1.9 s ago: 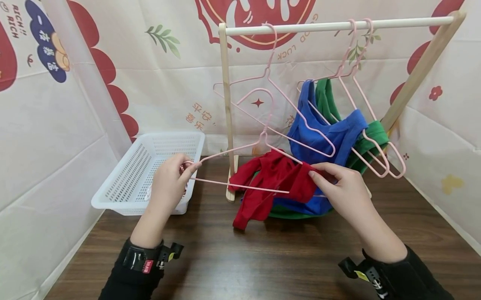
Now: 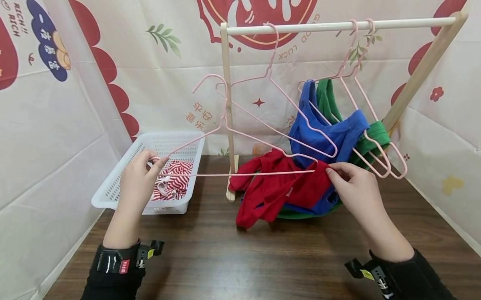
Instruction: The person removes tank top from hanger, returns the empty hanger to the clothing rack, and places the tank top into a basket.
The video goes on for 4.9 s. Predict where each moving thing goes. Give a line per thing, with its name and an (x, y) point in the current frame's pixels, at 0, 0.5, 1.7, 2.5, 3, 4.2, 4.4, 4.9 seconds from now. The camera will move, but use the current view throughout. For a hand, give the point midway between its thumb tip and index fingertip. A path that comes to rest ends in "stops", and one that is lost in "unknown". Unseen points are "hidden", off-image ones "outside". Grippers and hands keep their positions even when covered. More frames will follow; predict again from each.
pink wire hanger: (229, 148) (230, 143) (238, 156) (252, 165) (262, 167) (327, 115) (341, 111) (373, 107)
red tank top: (277, 183) (277, 188) (274, 195) stops
left hand: (170, 161) (173, 161) (178, 165) (193, 168) (200, 168) (205, 166) (210, 166) (217, 167)
right hand: (335, 168) (320, 175) (317, 171) (329, 188) (343, 191) (385, 184) (395, 185) (410, 190)

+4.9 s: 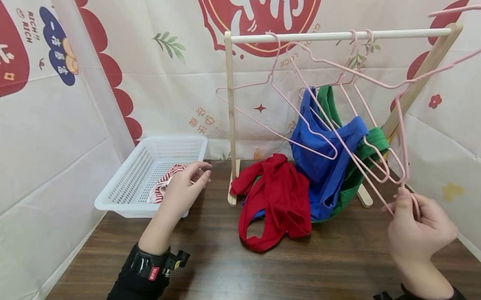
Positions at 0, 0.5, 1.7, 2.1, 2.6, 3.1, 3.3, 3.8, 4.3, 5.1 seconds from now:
pink wire hanger: (372, 112) (357, 108) (327, 108) (313, 104) (313, 101) (315, 99) (313, 99) (310, 98) (300, 99) (290, 105)
right hand: (409, 194) (401, 184) (375, 177) (365, 165) (366, 160) (366, 151) (365, 147) (362, 138) (351, 132) (343, 131)

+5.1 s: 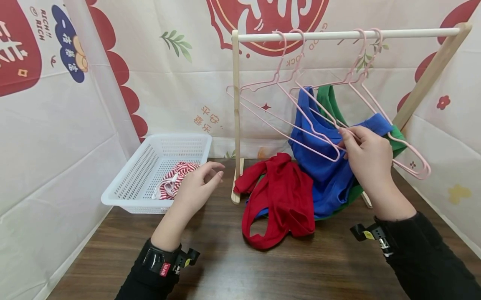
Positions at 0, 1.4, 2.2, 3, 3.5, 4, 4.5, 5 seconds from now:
red tank top: (279, 197) (279, 197) (279, 197) (279, 197) (278, 197) (278, 194) (278, 192) (269, 181)
left hand: (231, 171) (231, 168) (243, 173) (262, 220) (263, 243) (259, 232) (250, 196) (227, 165)
right hand: (349, 131) (346, 133) (306, 184) (301, 202) (299, 206) (301, 205) (305, 197) (306, 192)

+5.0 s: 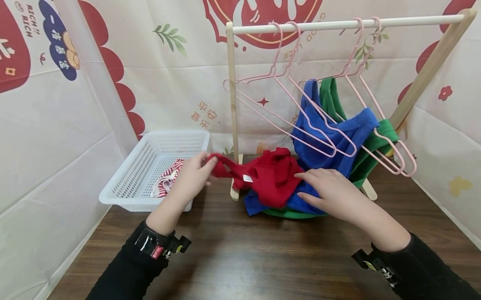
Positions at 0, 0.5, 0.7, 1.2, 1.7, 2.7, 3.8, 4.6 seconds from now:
red tank top: (267, 177) (256, 174) (259, 176) (263, 178) (267, 177) (265, 170) (262, 169) (245, 163)
left hand: (224, 161) (211, 149) (225, 150) (251, 154) (270, 169) (262, 176) (255, 165) (238, 148)
right hand: (305, 186) (303, 187) (299, 185) (292, 180) (290, 182) (292, 186) stops

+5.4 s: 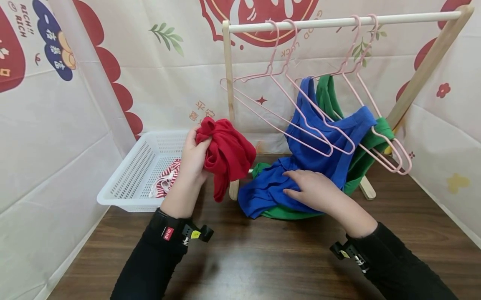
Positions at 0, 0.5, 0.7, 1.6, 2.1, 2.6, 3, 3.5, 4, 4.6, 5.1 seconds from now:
red tank top: (225, 152) (202, 141) (191, 138) (151, 151) (150, 159) (164, 167) (174, 169) (167, 173) stops
left hand: (217, 130) (186, 117) (173, 115) (135, 130) (134, 142) (151, 152) (180, 161) (188, 174) (187, 173) (188, 168) (204, 156)

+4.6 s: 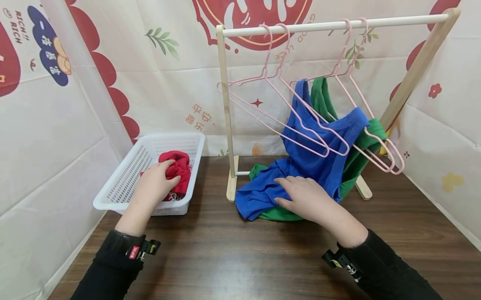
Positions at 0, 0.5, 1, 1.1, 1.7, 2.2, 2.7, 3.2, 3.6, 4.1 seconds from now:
blue tank top: (312, 161) (312, 161) (312, 161) (312, 161) (312, 161) (312, 161) (312, 161) (301, 164) stops
left hand: (185, 170) (200, 158) (221, 152) (225, 151) (239, 148) (243, 154) (246, 162) stops
right hand: (283, 191) (285, 184) (293, 177) (295, 174) (336, 145) (365, 129) (369, 125) (377, 126) (383, 126) (382, 125)

